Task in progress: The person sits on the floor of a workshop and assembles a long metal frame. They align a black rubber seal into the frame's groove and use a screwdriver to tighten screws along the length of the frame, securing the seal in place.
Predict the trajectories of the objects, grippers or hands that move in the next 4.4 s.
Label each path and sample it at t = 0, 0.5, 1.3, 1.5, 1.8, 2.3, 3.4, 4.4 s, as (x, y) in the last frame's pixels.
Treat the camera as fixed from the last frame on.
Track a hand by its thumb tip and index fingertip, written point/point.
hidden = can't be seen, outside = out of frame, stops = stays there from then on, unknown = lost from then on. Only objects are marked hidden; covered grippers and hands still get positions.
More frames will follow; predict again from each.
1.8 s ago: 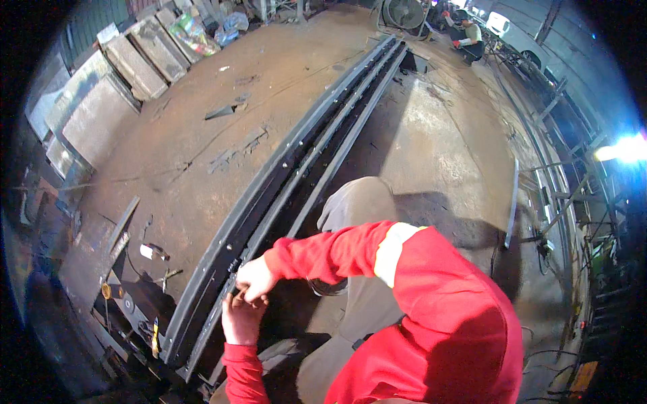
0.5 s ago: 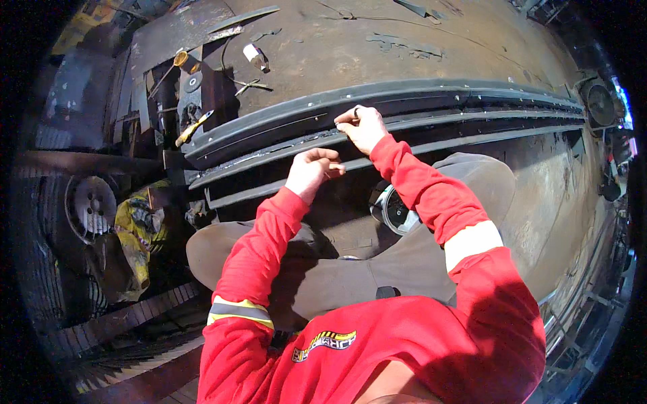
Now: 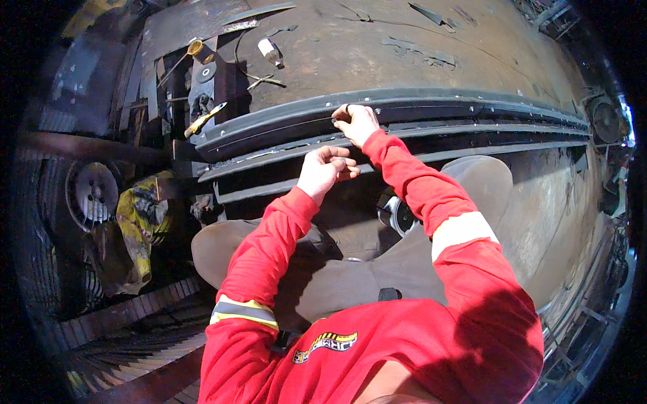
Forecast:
thin metal wire: (303, 121) (301, 121) (275, 127) (277, 128) (276, 129) hidden (303, 123) (303, 123)
left hand: (343, 161)/(346, 153) (333, 154)/(335, 149) (215, 152)/(211, 149) (215, 152)/(212, 149) (216, 152)/(210, 152) (219, 149)/(208, 149) (311, 166)/(316, 147) (276, 81)/(283, 72)
right hand: (337, 122)/(335, 116) (338, 119)/(336, 117) (335, 119)/(337, 117) (336, 120)/(338, 117) (335, 121)/(337, 118) (329, 120)/(329, 119) (324, 177)/(316, 169) (344, 126)/(345, 119)

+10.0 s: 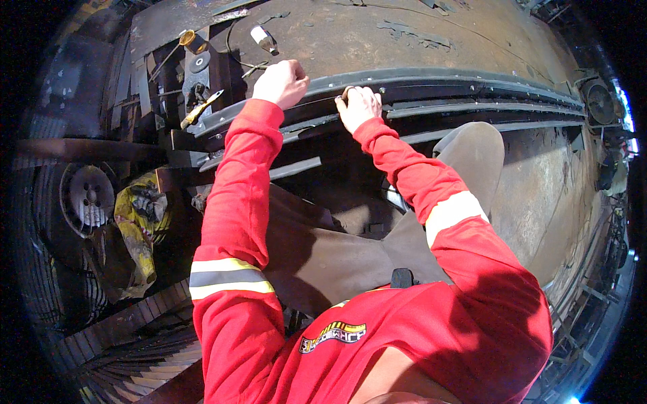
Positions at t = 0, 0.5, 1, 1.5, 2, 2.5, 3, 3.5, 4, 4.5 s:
thin metal wire: (315, 100) (315, 100) (315, 100) (303, 104) (280, 110) stops
left hand: (305, 78)/(300, 78) (304, 80)/(299, 80) (299, 91)/(295, 91) (246, 100)/(243, 103) (206, 120)/(206, 118) (214, 139)/(210, 139) stops

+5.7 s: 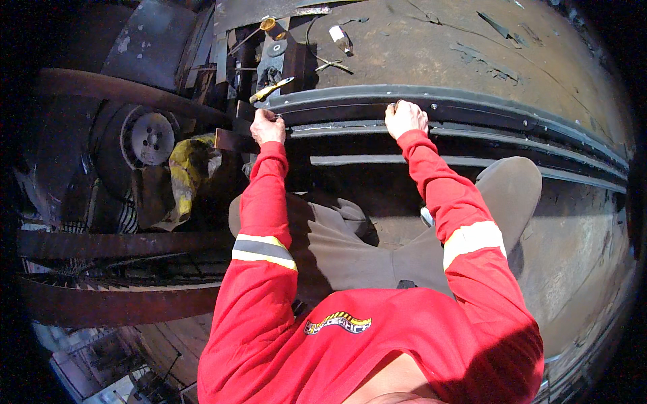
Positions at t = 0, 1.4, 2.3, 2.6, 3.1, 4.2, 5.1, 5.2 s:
left hand: (277, 119)/(271, 117) (279, 118)/(273, 121) (279, 119)/(275, 115) (274, 118)/(271, 115) (285, 118)/(276, 120) (288, 117)/(285, 124) (282, 118)/(279, 124) (281, 118)/(278, 122)

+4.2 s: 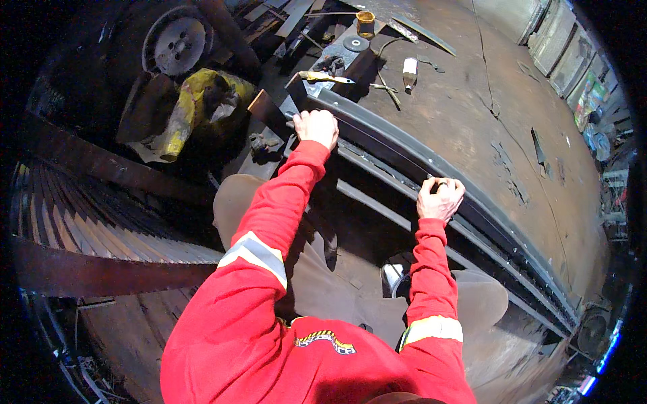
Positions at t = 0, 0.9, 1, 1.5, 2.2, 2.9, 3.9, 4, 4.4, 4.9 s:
thin metal wire: (384, 144) (380, 140) (381, 140) (382, 140) (391, 148) (406, 156) (409, 157) (405, 155) (400, 152) (408, 160)
left hand: (331, 118)/(321, 122) (324, 115)/(317, 118) (323, 114)/(317, 116) (322, 114)/(314, 114) (319, 109)/(309, 109) (318, 108)/(305, 102) (326, 109)/(321, 105) (320, 108)/(311, 105) (316, 106)/(308, 107) (319, 110)/(315, 104)
right hand: (432, 179)/(435, 184) (432, 180)/(436, 184) (431, 179)/(435, 184) (431, 177)/(433, 182) (430, 176)/(433, 179) (484, 213)/(474, 212) (435, 189)/(448, 195) (433, 186)/(448, 191) (435, 192)/(446, 193) (441, 198)/(442, 192)

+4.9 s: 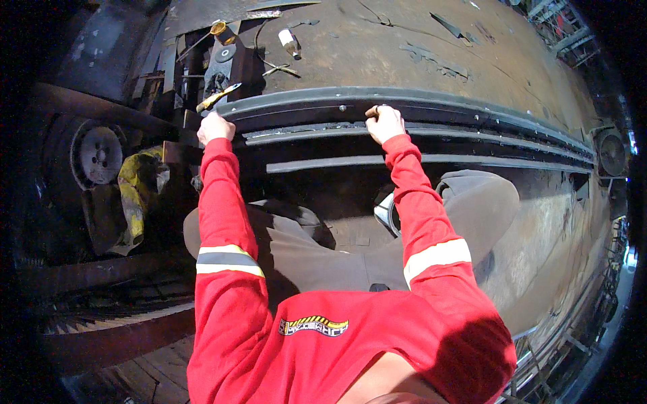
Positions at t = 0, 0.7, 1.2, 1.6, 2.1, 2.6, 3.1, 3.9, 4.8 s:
left hand: (225, 124)/(219, 123) (224, 122)/(217, 124) (333, 120)/(324, 125) (343, 113)/(337, 122) (345, 108)/(332, 122) (346, 113)/(327, 120) (338, 112)/(328, 114) (332, 107)/(323, 113) (344, 109)/(325, 115)
right hand: (371, 120)/(369, 114) (355, 118)/(359, 110) (343, 123)/(354, 118) (352, 120)/(351, 118) (351, 122)/(354, 120) (348, 122)/(356, 119) (341, 124)/(343, 123) (340, 121)/(348, 117) (346, 125)/(358, 117)

